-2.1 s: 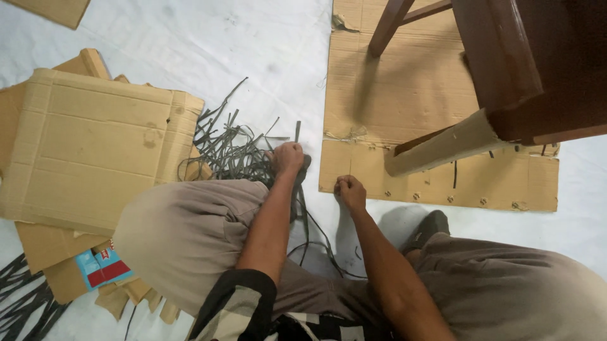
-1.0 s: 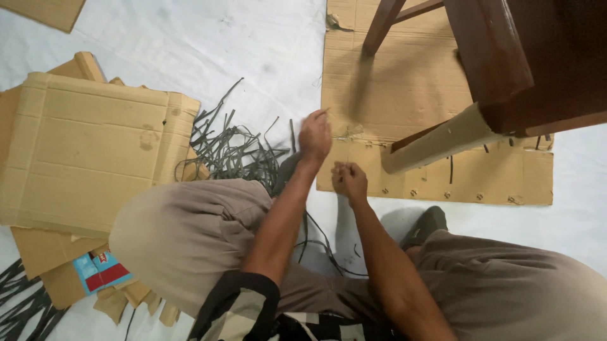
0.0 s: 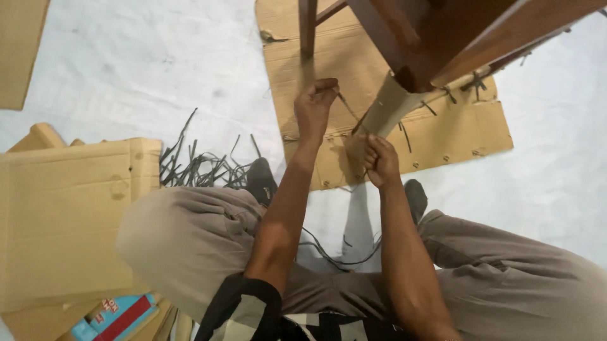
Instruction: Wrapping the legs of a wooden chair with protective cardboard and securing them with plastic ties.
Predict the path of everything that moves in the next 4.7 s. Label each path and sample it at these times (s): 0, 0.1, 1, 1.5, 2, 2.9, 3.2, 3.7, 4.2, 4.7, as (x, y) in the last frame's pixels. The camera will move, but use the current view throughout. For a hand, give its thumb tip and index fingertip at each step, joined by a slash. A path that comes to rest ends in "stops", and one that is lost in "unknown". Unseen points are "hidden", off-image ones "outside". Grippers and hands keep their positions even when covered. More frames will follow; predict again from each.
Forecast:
dark plastic tie: (349, 108) (381, 130) (427, 112) (406, 120) (396, 117) (384, 97) (388, 109) (388, 106) (388, 111) (386, 114)
left hand: (336, 89)/(334, 80) (348, 90)/(344, 79) (402, 124)/(381, 93) (400, 132)/(383, 87) (384, 130)/(385, 92) (376, 108)/(375, 106) (373, 106)/(373, 108) (382, 112)/(381, 112) (384, 119)/(381, 119) (384, 123)/(382, 123)
right hand: (371, 137)/(364, 137) (397, 137)/(393, 142) (431, 122)/(427, 115) (391, 124)/(396, 120) (383, 123)/(395, 117) (386, 115)/(399, 120) (386, 114)/(402, 116) (390, 113)/(407, 113) (393, 128)/(388, 131) (386, 125)/(383, 124)

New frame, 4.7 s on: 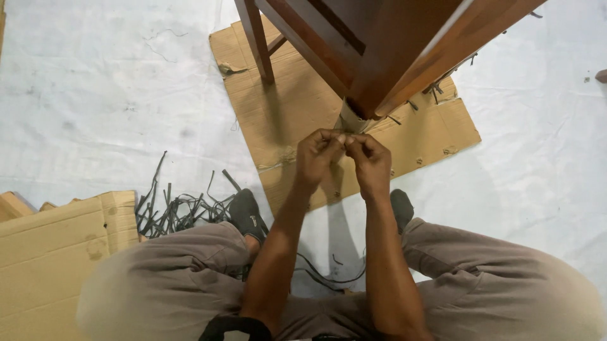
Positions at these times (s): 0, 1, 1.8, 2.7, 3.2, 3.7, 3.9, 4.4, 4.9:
left hand: (345, 138)/(343, 138) (328, 149)/(337, 135) (335, 154)/(337, 154) (344, 131)/(346, 136) (345, 131)/(346, 129) (343, 142)/(344, 138) (341, 137)/(344, 138) (330, 130)/(330, 127) (327, 129)/(334, 126)
right hand: (347, 140)/(345, 139) (345, 142)/(345, 146) (353, 144)/(350, 138) (353, 141)/(355, 140) (352, 138)/(351, 138) (355, 145)/(354, 140) (357, 146)/(360, 134) (367, 135)/(366, 130) (361, 140)/(360, 138)

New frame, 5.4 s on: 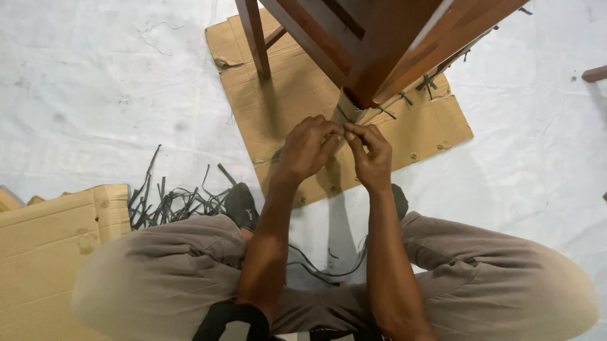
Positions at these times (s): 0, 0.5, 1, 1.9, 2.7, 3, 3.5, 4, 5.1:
dark plastic tie: (347, 119) (348, 118) (349, 118) (352, 118) (353, 120) (352, 120) (358, 124) (359, 124) (358, 114)
left hand: (334, 138)/(340, 135) (331, 114)/(338, 119) (347, 122)/(349, 124) (344, 121)/(346, 124) (347, 127)/(346, 122) (345, 119)/(344, 118) (345, 110)/(346, 112) (348, 110)/(347, 109) (256, 158)/(247, 154)
right hand: (348, 135)/(345, 125) (350, 129)/(347, 124) (352, 131)/(348, 126) (353, 127)/(354, 123) (346, 132)/(346, 126) (351, 132)/(355, 126) (355, 136)/(356, 137) (352, 140)/(350, 144) (296, 175)/(299, 177)

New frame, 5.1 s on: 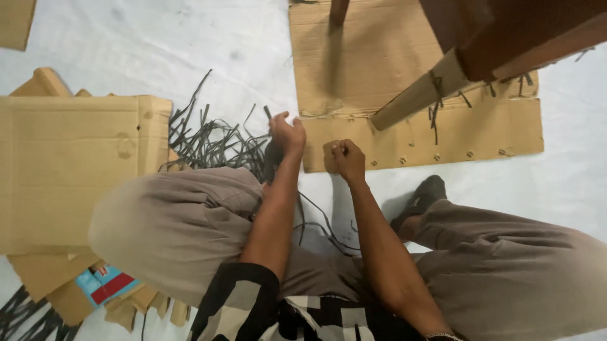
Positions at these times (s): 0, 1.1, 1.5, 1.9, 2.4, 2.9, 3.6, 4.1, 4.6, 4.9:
dark plastic tie: hidden hidden hidden (288, 122) (349, 99) (341, 70) (371, 108) (379, 121) (405, 148) (415, 166)
left hand: (296, 119)/(288, 113) (332, 115)/(336, 101) (295, 124)/(294, 117) (295, 131)/(296, 129) (352, 109)/(351, 101) (347, 80)/(340, 71) (348, 76)/(338, 72) (327, 89)/(321, 86) (350, 101)/(351, 88) (419, 132)/(415, 131)
right hand: (334, 147)/(336, 150) (353, 130)/(352, 131) (359, 135)/(358, 135) (350, 141)/(350, 142) (357, 127)/(353, 123) (360, 121)/(350, 116) (400, 137)/(392, 140) (434, 153)/(432, 146) (481, 140)/(476, 133) (454, 126)/(457, 110)

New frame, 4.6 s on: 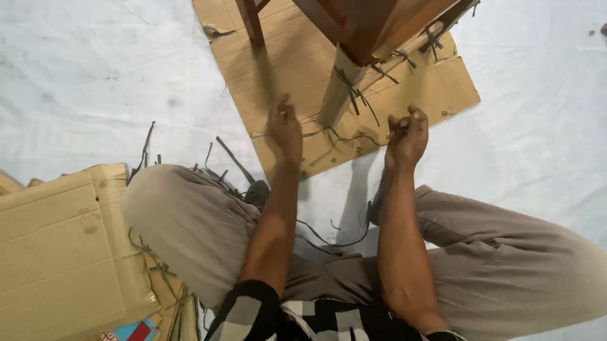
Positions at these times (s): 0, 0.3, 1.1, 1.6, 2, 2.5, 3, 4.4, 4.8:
dark plastic tie: (355, 138) (363, 154) (375, 161) (380, 138) (372, 136) (331, 89) (334, 96) (345, 120) (347, 123)
left hand: (289, 107)/(287, 95) (360, 121)/(358, 120) (321, 96)/(324, 98) (328, 81)/(340, 52) (326, 79)/(329, 77) (321, 99)/(323, 97) (336, 119)/(331, 121) (345, 143)/(345, 142) (349, 149)/(348, 148)
right hand: (420, 112)/(415, 106) (385, 107)/(385, 91) (380, 121)/(383, 125) (370, 83)/(366, 86) (364, 85)/(363, 95) (376, 101)/(365, 108) (368, 109)/(357, 110) (361, 125)/(351, 120) (352, 119)/(344, 124)

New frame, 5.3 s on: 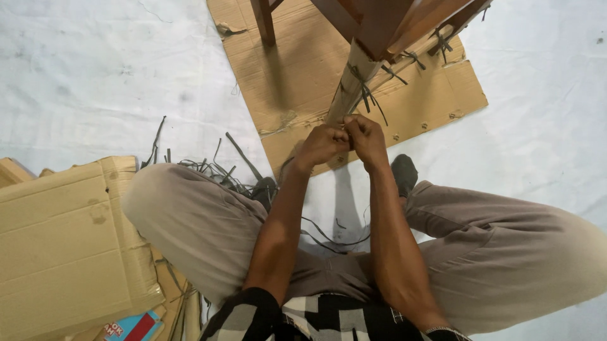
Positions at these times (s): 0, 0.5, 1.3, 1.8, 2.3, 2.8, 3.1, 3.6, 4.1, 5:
dark plastic tie: (346, 116) (346, 113) (346, 112) (344, 113) (343, 110) (346, 100) (345, 98) (346, 106) (347, 91) (355, 97)
left hand: (354, 148)/(351, 145) (340, 124)/(340, 116) (337, 120)/(341, 115) (337, 124)/(340, 124) (336, 109)/(339, 116) (321, 96)/(334, 108) (336, 100)/(337, 109) (338, 118)/(340, 111) (318, 94)/(321, 97) (319, 117)/(321, 119)
right hand: (347, 118)/(341, 127) (348, 120)/(341, 127) (351, 127)/(349, 122) (352, 126)/(345, 117) (347, 117)/(346, 117) (354, 112)/(348, 122) (352, 112)/(351, 122) (355, 112)/(354, 113) (372, 99)/(371, 100) (370, 113)/(368, 113)

